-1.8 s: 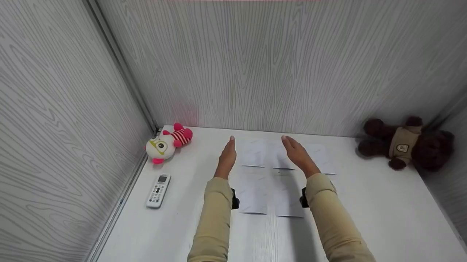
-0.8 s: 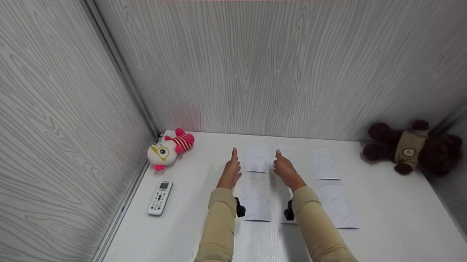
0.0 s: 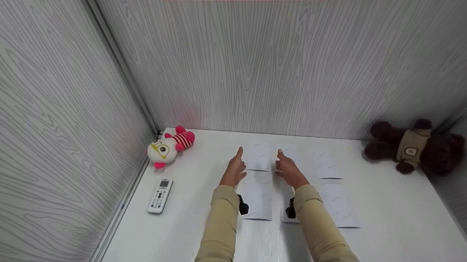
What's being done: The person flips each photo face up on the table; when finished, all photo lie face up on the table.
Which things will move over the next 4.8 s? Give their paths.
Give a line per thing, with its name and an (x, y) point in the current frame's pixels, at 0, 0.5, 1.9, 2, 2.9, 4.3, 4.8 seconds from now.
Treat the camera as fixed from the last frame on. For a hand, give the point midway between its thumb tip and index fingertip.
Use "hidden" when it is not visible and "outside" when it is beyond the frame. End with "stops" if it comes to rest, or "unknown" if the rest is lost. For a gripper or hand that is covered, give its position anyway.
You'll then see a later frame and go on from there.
left hand: (238, 148) (239, 149) (241, 157) (241, 158) (241, 148) (243, 146) (244, 150)
right hand: (275, 150) (273, 150) (270, 152) (270, 152) (266, 151) (267, 146) (266, 146)

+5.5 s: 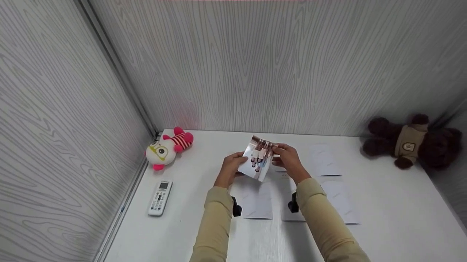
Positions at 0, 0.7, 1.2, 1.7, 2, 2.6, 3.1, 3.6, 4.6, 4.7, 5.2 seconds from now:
left hand: (245, 152) (240, 152) (234, 148) (238, 149) (244, 153) (241, 153) (234, 153) (236, 154) (234, 148) (238, 146) (261, 150)
right hand: (270, 143) (274, 145) (271, 146) (271, 148) (272, 148) (267, 153) (262, 157) (260, 157) (275, 152) (280, 151) (296, 152)

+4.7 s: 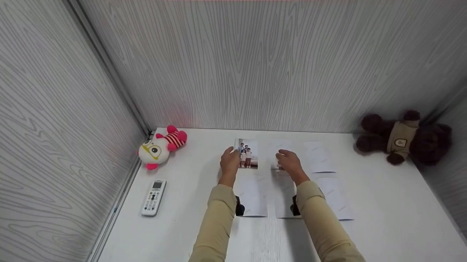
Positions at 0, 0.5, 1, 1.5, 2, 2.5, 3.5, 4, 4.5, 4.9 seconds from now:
family group photo: (275, 153) (275, 153) (275, 153) (290, 151) (291, 150) (291, 150) (291, 144) stops
left hand: (232, 144) (256, 148) (266, 152) (268, 154) (272, 156) (272, 160) (269, 152) (271, 145) (270, 142) (270, 141)
right hand: (275, 148) (291, 149) (292, 152) (295, 153) (294, 154) (294, 154) (296, 149) (295, 144) (294, 140) (294, 138)

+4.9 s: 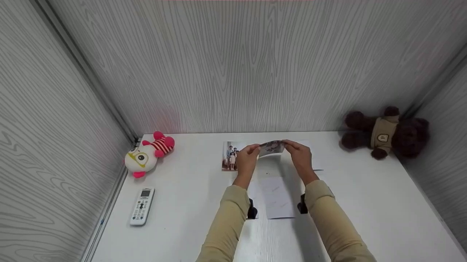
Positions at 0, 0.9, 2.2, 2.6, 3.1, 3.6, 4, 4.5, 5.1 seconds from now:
family group photo: (271, 148) (271, 156) (273, 157) (273, 160) (270, 152) (270, 155) (270, 157) (269, 151) (265, 152)
left hand: (257, 143) (256, 143) (258, 149) (258, 151) (255, 152) (251, 149) (249, 149) (260, 151) (251, 146)
right hand: (281, 139) (280, 137) (286, 138) (284, 142) (287, 141) (287, 141) (284, 143) (286, 143) (278, 153)

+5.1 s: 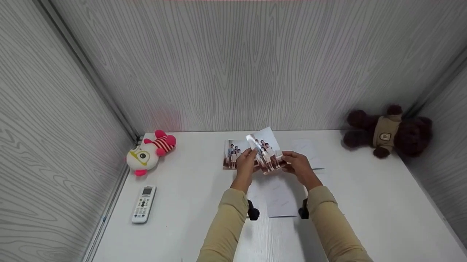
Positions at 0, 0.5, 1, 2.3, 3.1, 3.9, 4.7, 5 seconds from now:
man's portrait photo: (309, 152) (309, 152) (309, 152) (309, 152) (309, 152) (309, 152) (318, 145) (319, 145)
left hand: (252, 144) (258, 150) (258, 156) (264, 154) (280, 151) (290, 147) (291, 150) (295, 150)
right hand: (279, 151) (284, 148) (283, 153) (281, 155) (309, 151) (325, 150) (322, 151) (321, 153)

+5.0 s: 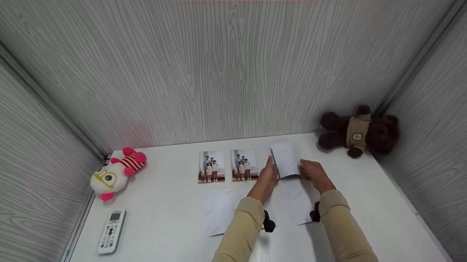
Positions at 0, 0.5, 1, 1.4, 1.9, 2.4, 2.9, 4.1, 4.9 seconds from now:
man's portrait photo: (285, 160) (277, 158) (271, 150) (271, 145) (271, 150) (269, 156) (274, 165) (266, 165) (268, 155)
left hand: (271, 157) (267, 159) (260, 151) (259, 147) (255, 145) (253, 145) (253, 148) (250, 155) (250, 155)
right hand: (297, 158) (290, 153) (287, 144) (286, 142) (283, 141) (280, 140) (279, 146) (281, 146) (283, 149)

